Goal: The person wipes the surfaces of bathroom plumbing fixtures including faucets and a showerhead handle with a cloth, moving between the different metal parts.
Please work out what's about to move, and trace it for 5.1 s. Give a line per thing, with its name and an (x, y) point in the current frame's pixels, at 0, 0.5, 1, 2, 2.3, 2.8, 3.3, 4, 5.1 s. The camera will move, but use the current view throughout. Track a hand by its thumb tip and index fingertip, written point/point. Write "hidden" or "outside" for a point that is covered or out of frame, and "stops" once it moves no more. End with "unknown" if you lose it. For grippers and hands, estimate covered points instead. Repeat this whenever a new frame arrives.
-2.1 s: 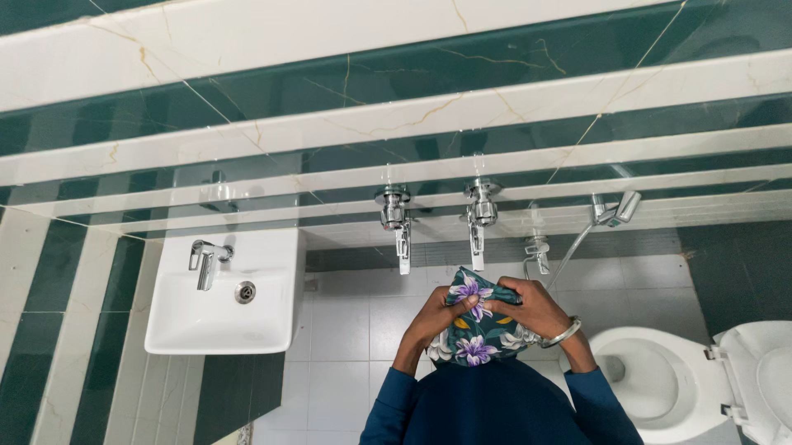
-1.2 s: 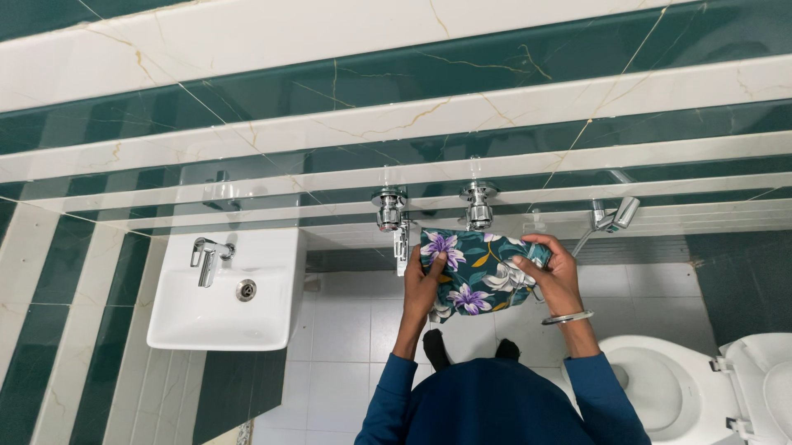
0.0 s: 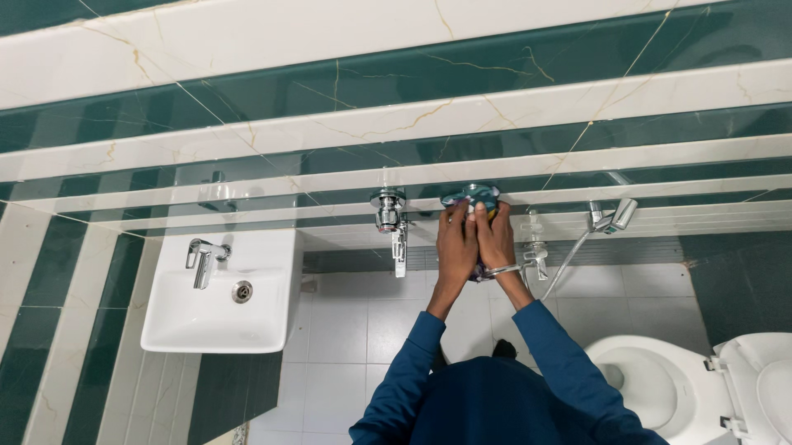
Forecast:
left hand: (471, 216)/(466, 201) (492, 231)/(475, 202) (472, 234)/(471, 211) (474, 227)/(471, 211) (470, 232)/(474, 222) (477, 219)/(474, 200) (500, 215)/(472, 193) (479, 208)/(471, 206) (475, 204)/(467, 203)
right hand: (478, 205)/(490, 206) (483, 201)/(470, 206) (463, 205)/(492, 204) (470, 205)/(492, 202) (466, 207)/(495, 201) (479, 195)/(480, 204) (509, 200)/(493, 210) (490, 212)/(492, 198) (485, 209)/(486, 197)

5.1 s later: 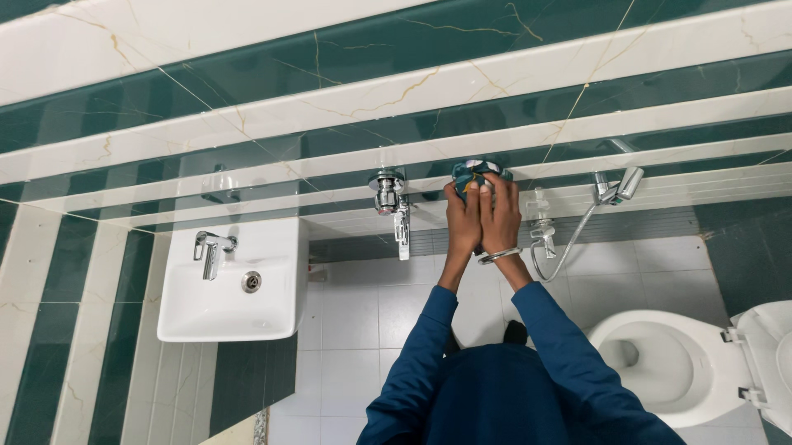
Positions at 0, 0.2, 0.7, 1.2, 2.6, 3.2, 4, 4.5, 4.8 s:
green floral cloth: (479, 176) (475, 174) (477, 175) (480, 178) (483, 245) (478, 201) (479, 191) stops
left hand: (474, 185)/(467, 184) (491, 190)/(468, 182) (501, 198)/(478, 175) (476, 187)/(472, 192) (464, 241)/(449, 235) (443, 193)/(462, 184) (467, 186)/(459, 177) (460, 186)/(472, 182) (461, 184)/(466, 180)
right hand: (483, 189)/(485, 177) (492, 186)/(484, 179) (502, 196)/(474, 193) (495, 192)/(486, 203) (495, 244)/(509, 215) (493, 209)/(524, 182) (483, 215)/(481, 203) (465, 202)/(492, 175) (471, 200)/(497, 182)

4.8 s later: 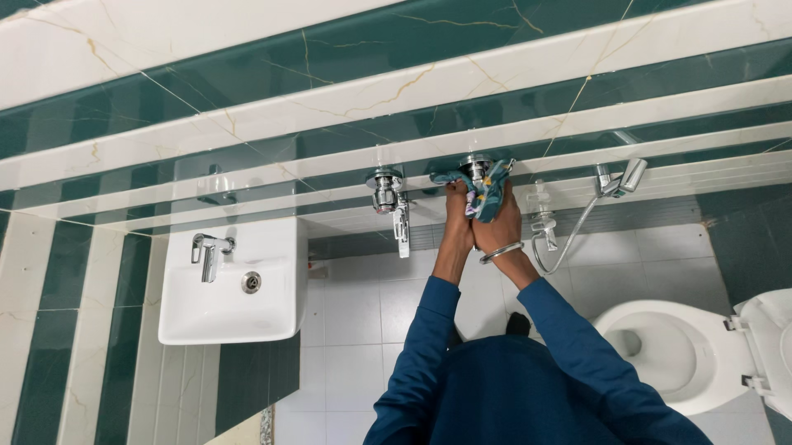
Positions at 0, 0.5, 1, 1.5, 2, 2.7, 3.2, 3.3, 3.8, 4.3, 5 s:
green floral cloth: (481, 187) (481, 180) (481, 185) (484, 201) (500, 195) (478, 179) (475, 176) (473, 174) (478, 171) stops
left hand: (462, 182)/(467, 177) (480, 180)/(465, 177) (462, 178)/(458, 173) (471, 193)/(482, 189) (493, 213)/(473, 207) (485, 197)/(462, 179) (473, 191)/(464, 176) (469, 190)/(469, 178) (439, 188)/(473, 182) (457, 180)/(462, 179) (494, 181)/(476, 179)
right hand: (473, 199)/(498, 179) (476, 195)/(477, 195) (474, 207)/(497, 184) (483, 226)/(474, 194) (523, 212)/(531, 194) (494, 188)/(494, 176) (492, 179)/(486, 180) (487, 181)/(487, 178) (463, 190)/(466, 171) (464, 186)/(468, 169) (501, 183)/(485, 181)

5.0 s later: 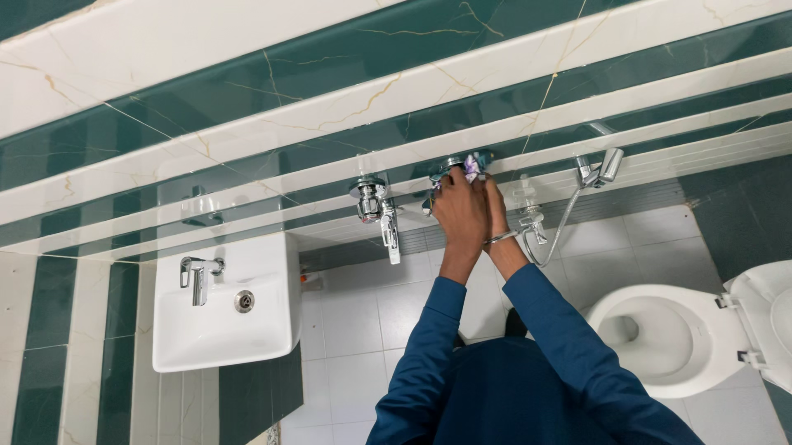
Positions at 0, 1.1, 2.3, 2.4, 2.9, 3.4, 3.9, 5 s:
green floral cloth: (465, 168) (469, 169) (471, 168) (470, 169) (442, 223) (371, 205) (365, 190) (372, 188)
left hand: (479, 179)/(460, 178) (445, 191)/(458, 184) (473, 183)/(458, 167) (474, 186)/(460, 169) (455, 237)/(424, 235) (385, 222)/(360, 220) (365, 204)/(348, 182) (371, 212)/(371, 203)
right hand: (486, 180)/(471, 179) (443, 194)/(445, 174) (483, 179)/(479, 166) (485, 181)/(481, 167) (459, 230)/(455, 210) (395, 204)/(397, 189) (390, 194)/(386, 194) (353, 208)/(348, 184)

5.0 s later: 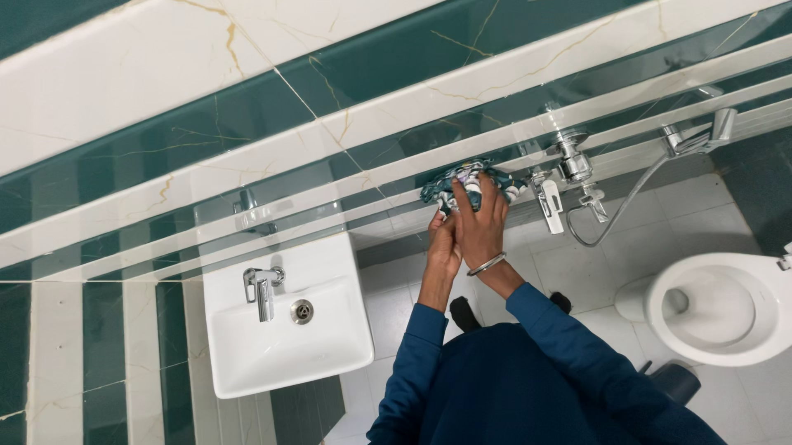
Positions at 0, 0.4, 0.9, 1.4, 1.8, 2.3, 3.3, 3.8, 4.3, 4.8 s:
green floral cloth: (468, 184) (466, 202) (458, 199) (467, 178) (466, 178) (469, 179) (450, 197) (466, 182) (457, 192) (471, 183)
left hand: (458, 211)/(457, 202) (460, 218)/(453, 210) (449, 234)/(445, 224) (451, 196)/(466, 192) (434, 180)/(457, 176) (472, 196)/(446, 195) (463, 216)/(460, 193) (463, 209)/(457, 193) (475, 206)/(470, 188) (458, 204)/(458, 195)
right hand: (454, 208)/(455, 181) (467, 214)/(485, 184) (491, 177)/(489, 172) (460, 191)/(476, 170) (457, 213)/(464, 181) (475, 193)/(482, 174) (470, 218)/(474, 183) (464, 218)/(464, 185) (474, 208)/(484, 179) (467, 221)/(455, 190)

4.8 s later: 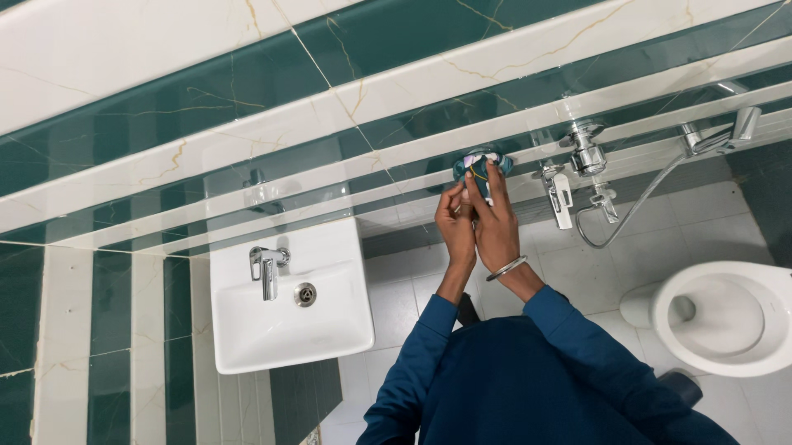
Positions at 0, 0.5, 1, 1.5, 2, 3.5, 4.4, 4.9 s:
green floral cloth: (481, 169) (461, 176) (480, 169) (472, 181) (470, 185) (485, 162) (472, 195) (481, 168)
left hand: (467, 190)/(468, 182) (484, 197)/(478, 170) (470, 191)/(465, 174) (486, 194)/(466, 186) (515, 213)/(495, 182) (494, 188)/(486, 174) (525, 174)/(505, 157) (488, 173)/(475, 166)
right hand: (476, 207)/(465, 175) (474, 200)/(491, 167) (472, 209)/(469, 171) (485, 203)/(493, 167) (513, 195)/(489, 191) (497, 182)/(488, 161) (479, 201)/(482, 181) (491, 168)/(486, 173)

